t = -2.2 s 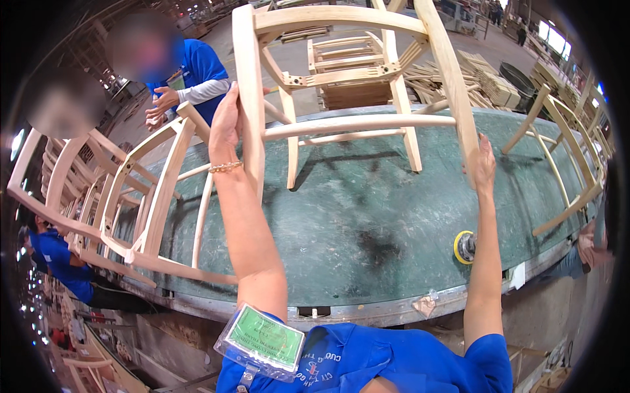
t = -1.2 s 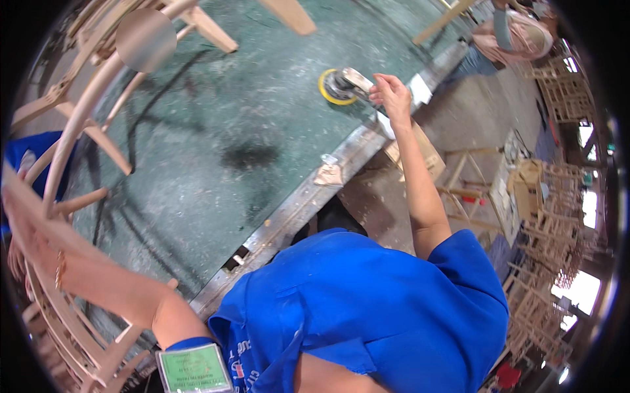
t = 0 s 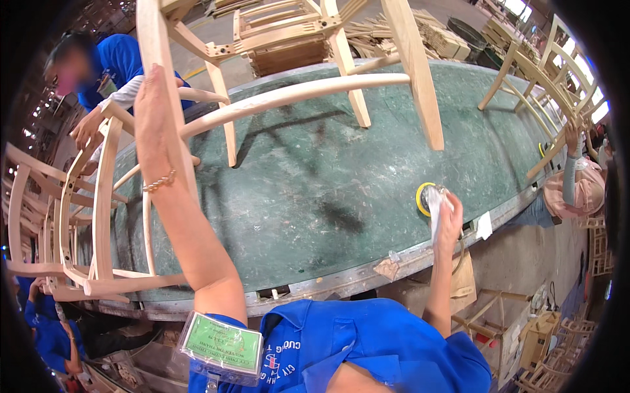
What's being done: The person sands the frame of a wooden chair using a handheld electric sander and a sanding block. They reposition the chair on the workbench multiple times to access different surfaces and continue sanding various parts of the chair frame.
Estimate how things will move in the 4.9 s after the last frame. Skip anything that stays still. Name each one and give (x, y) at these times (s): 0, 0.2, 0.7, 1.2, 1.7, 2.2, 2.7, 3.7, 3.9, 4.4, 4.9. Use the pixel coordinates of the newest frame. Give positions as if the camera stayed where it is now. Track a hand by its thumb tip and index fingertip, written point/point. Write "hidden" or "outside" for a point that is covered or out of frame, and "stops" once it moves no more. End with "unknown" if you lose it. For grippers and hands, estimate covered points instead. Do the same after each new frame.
light wooden chair frame: (285, 59) (273, 50) (271, 41) (261, 46) (255, 52) (277, 38) (294, 41) (345, 76) (394, 70) (413, 115) (431, 104)
gray folded sandpaper: (436, 208) (346, 118) (262, 103) (240, 107) (213, 111) (213, 109) (212, 121) (364, 223) (364, 256) hidden hidden
left hand: (154, 68)/(175, 77) (155, 72)/(175, 82) (164, 68)/(182, 79) (178, 62)/(185, 64) (183, 52)/(188, 59) (201, 42)/(210, 49) (180, 44)/(198, 56) (206, 180)/(209, 160) (273, 253)/(267, 210) (395, 269)/(405, 248) (301, 196)/(290, 180)
right hand: (444, 203)/(450, 192) (367, 104)/(364, 89) (281, 120)/(265, 89) (272, 116)/(245, 90) (252, 109)/(224, 94) (245, 113)/(224, 92) (247, 118)/(229, 100) (355, 234)/(351, 222) (354, 277)/(352, 250) (441, 289)/(458, 274) (476, 264)/(490, 250)

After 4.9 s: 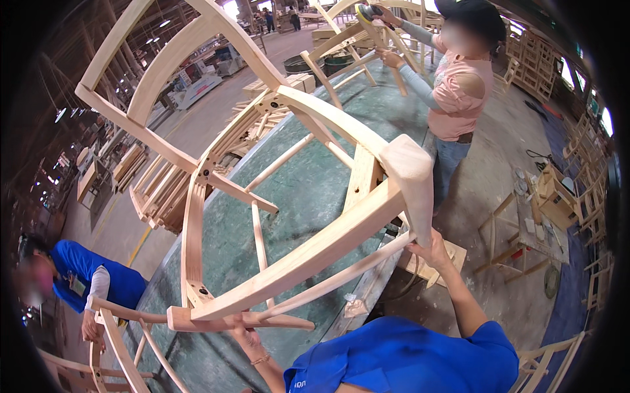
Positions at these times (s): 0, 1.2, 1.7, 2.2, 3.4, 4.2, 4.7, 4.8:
light wooden chair frame: (266, 187) (258, 133) (263, 132) (259, 133) (255, 135) (298, 154) (313, 163) (318, 168)
gray folded sandpaper: hidden (367, 114) (402, 172) (380, 137) (398, 159) hidden hidden hidden
left hand: (238, 310)/(229, 304) (186, 204)/(187, 212) (187, 202)/(187, 209) (190, 208)/(187, 210) (196, 193)/(197, 194) (285, 243)/(276, 227) (277, 201)/(265, 197) (276, 212)/(263, 208)
right hand: (408, 248)/(411, 228) (368, 124)/(374, 104) (403, 182)/(404, 159) (382, 142)/(383, 121) (400, 171)/(398, 152) (365, 289)/(361, 266) (434, 222)/(436, 207) (437, 225)/(440, 209)

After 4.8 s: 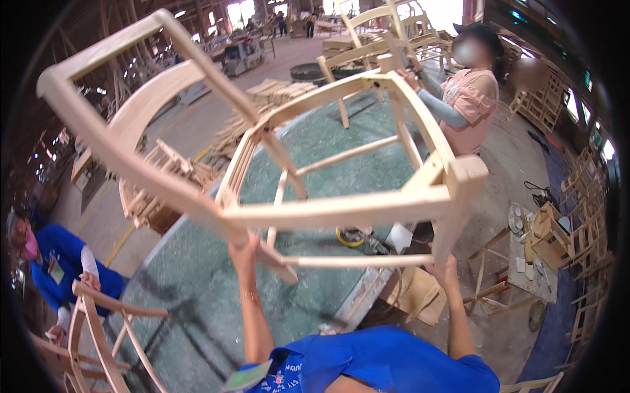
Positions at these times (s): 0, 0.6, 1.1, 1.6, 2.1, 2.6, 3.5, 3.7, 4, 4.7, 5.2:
light wooden chair frame: (305, 192) (258, 161) (253, 154) (250, 152) (249, 149) (248, 134) (249, 136) (246, 135) (247, 136) (256, 143) (251, 141)
gray folded sandpaper: hidden hidden (390, 154) hidden hidden hidden hidden hidden hidden (351, 163) (293, 269)
left hand: (256, 234)/(243, 227) (201, 218)/(186, 217) (194, 183)/(186, 184) (194, 177)/(188, 180) (199, 183)/(191, 185) (196, 182)/(188, 185) (198, 182)/(190, 185) (199, 181)/(190, 183) (198, 183)/(188, 184) (210, 186)/(203, 189) (223, 198)/(207, 203)
right hand: (426, 262)/(431, 246) (389, 198)/(388, 189) (396, 159)/(390, 148) (322, 177)/(324, 156) (297, 198)/(294, 192) (299, 198)/(293, 186) (317, 185)/(314, 173) (318, 169)/(318, 166) (325, 169)/(329, 171) (339, 172)/(339, 157) (280, 283)/(279, 264)

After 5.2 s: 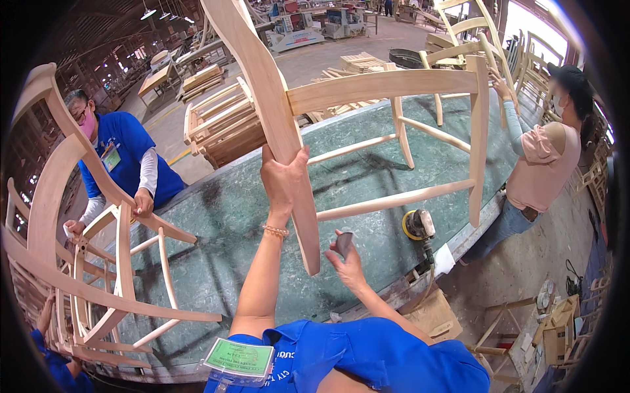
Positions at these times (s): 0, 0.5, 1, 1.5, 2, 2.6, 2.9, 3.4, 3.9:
light wooden chair frame: (354, 103) (366, 120) (325, 109) (334, 112) (382, 158) (382, 145) (388, 106) (394, 91) (386, 90)
left hand: (306, 147)/(286, 147) (325, 157)/(300, 148) (291, 102)/(280, 103) (308, 128)/(296, 126) (330, 212)/(322, 201) (312, 225)/(306, 218) (310, 230)/(304, 230) (311, 216)/(307, 217) (319, 215)/(316, 217)
right hand: (324, 253)/(331, 234) (316, 265)/(324, 248) (299, 234)/(310, 217) (314, 260)/(321, 238) (396, 286)/(411, 272) (410, 290)/(416, 279) (455, 239)/(449, 237) (471, 205)/(472, 199) (481, 208)/(475, 203)

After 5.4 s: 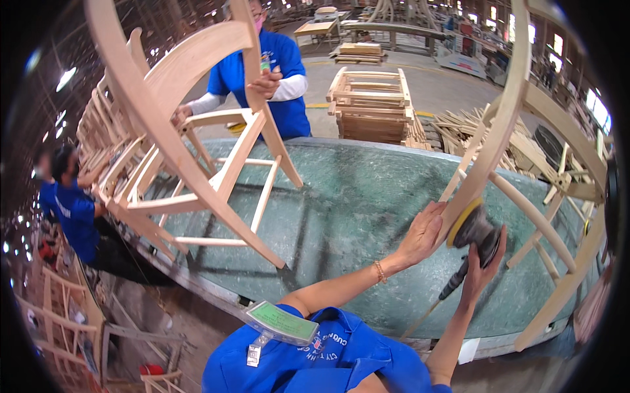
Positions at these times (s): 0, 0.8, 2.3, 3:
light wooden chair frame: (541, 167) (546, 193) (546, 210) (546, 210)
light wooden chair frame: (192, 157) (192, 157) (229, 169) (239, 226)
gray folded sandpaper: hidden hidden (510, 302) (452, 194)
handheld orbital sander with yellow pad: (475, 230) (429, 292) stops
left hand: (442, 219)/(448, 206) (432, 248)/(434, 252) (282, 153)/(255, 129) (163, 282)/(154, 225)
right hand: (474, 250)/(504, 229) (556, 296)/(569, 296) (517, 295)/(518, 286) (449, 187)/(444, 177)

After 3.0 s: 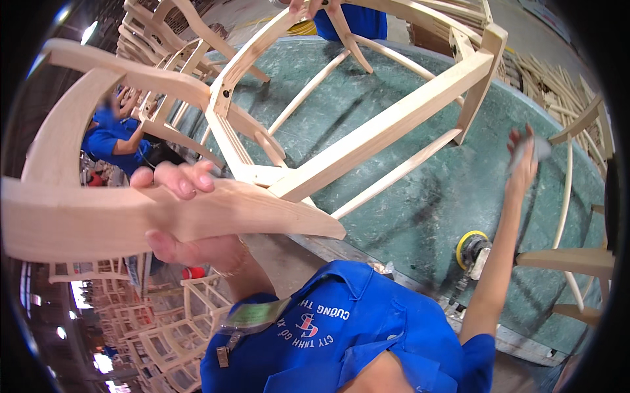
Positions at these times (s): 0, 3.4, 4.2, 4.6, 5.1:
light wooden chair frame: (290, 133) (297, 71) (355, 55) (383, 32) (312, 73)
gray folded sandpaper: (532, 151) hidden (510, 227) (487, 253) (460, 315)
handheld orbital sander with yellow pad: (475, 253) (475, 253) (475, 253) (473, 258) (465, 305)
left hand: (147, 237)/(139, 171) (214, 55)/(202, 39) (337, 134)/(340, 115) (383, 132)/(381, 115) (238, 94)/(238, 82)
right hand: (531, 141)/(527, 126) (570, 77)/(561, 66) (501, 217)/(512, 225) (477, 261)/(494, 256) (454, 311)/(474, 313)

